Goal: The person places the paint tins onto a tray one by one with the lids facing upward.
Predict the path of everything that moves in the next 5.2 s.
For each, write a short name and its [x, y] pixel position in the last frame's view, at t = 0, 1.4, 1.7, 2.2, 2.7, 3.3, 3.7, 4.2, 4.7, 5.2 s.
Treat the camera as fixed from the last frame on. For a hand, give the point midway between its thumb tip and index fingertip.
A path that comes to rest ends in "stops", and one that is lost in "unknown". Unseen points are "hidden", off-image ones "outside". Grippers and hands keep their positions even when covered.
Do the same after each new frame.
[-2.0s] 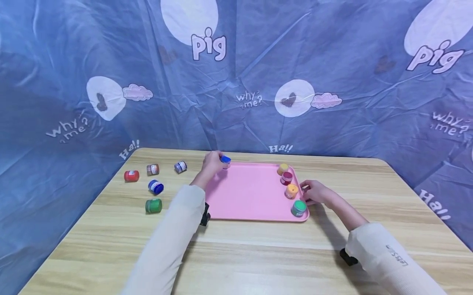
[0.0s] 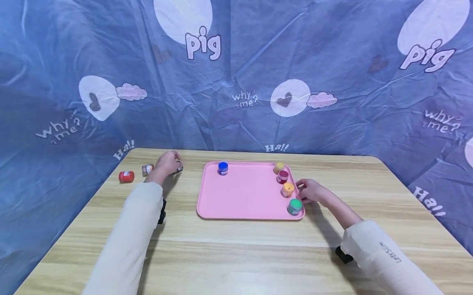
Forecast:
dark purple paint tin: [179, 167] [182, 169] [182, 169] [189, 163] [199, 164] [210, 165] [216, 170] [219, 176] [222, 179] [221, 179]
left hand: [183, 162] [183, 170] [183, 172] [192, 166] [203, 166] [214, 169] [221, 173] [224, 179] stops

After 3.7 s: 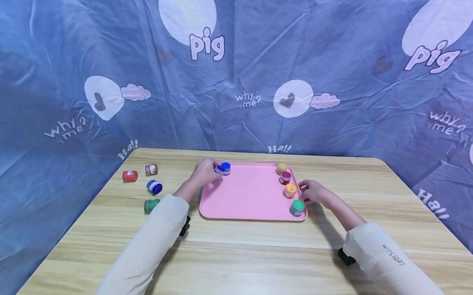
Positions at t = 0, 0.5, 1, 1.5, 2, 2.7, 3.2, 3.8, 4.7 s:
dark purple paint tin: [219, 170] [222, 176] [224, 180] stops
left hand: [224, 173] [227, 179] [228, 182] [228, 182] [213, 173] [169, 195] [157, 207] [156, 199] [161, 212]

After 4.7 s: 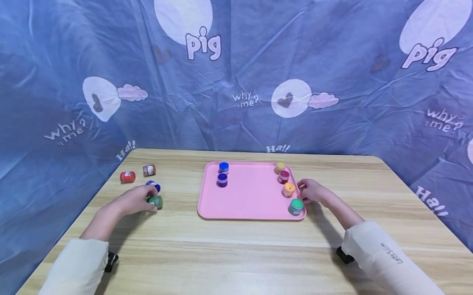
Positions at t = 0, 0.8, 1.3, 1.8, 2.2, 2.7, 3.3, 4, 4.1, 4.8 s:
dark green paint tin: [154, 202] [163, 193] [179, 182] [196, 179] [206, 179] [214, 183] [220, 191] stops
left hand: [158, 205] [168, 196] [185, 185] [202, 181] [212, 183] [219, 187] [225, 193] [214, 185] [208, 183] [160, 184]

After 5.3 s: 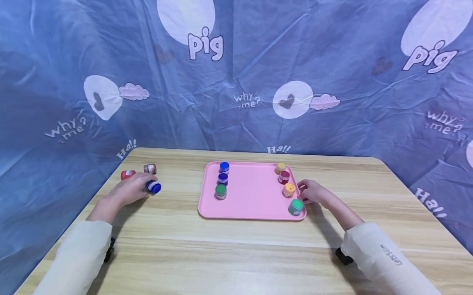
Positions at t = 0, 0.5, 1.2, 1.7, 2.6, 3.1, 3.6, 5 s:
dark blue paint tin: [153, 187] [153, 185] [156, 186] [157, 187] [159, 185] [170, 182] [186, 183] [216, 198]
left hand: [154, 189] [158, 188] [160, 187] [159, 189] [163, 187] [175, 184] [192, 185] [224, 203]

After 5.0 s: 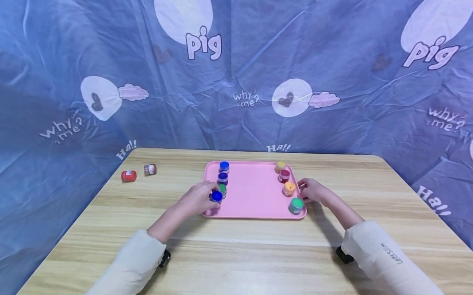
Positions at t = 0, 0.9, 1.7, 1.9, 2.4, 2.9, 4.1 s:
left hand: [223, 202] [226, 207] [197, 174] [178, 162] [155, 164] [155, 174] [154, 176]

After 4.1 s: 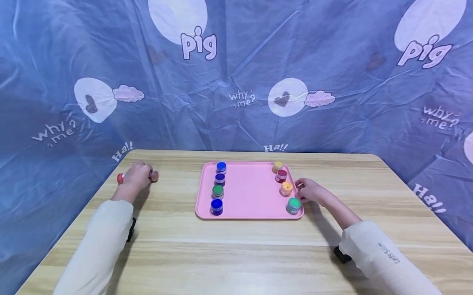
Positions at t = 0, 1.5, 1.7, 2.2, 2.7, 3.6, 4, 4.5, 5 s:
brown paint tin: [153, 175] [167, 171] [173, 169] [187, 170] [201, 171] [226, 170] [237, 174] [248, 177] [250, 186]
left hand: [150, 178] [168, 175] [173, 174] [189, 175] [205, 176] [232, 177] [243, 179] [253, 180] [256, 190]

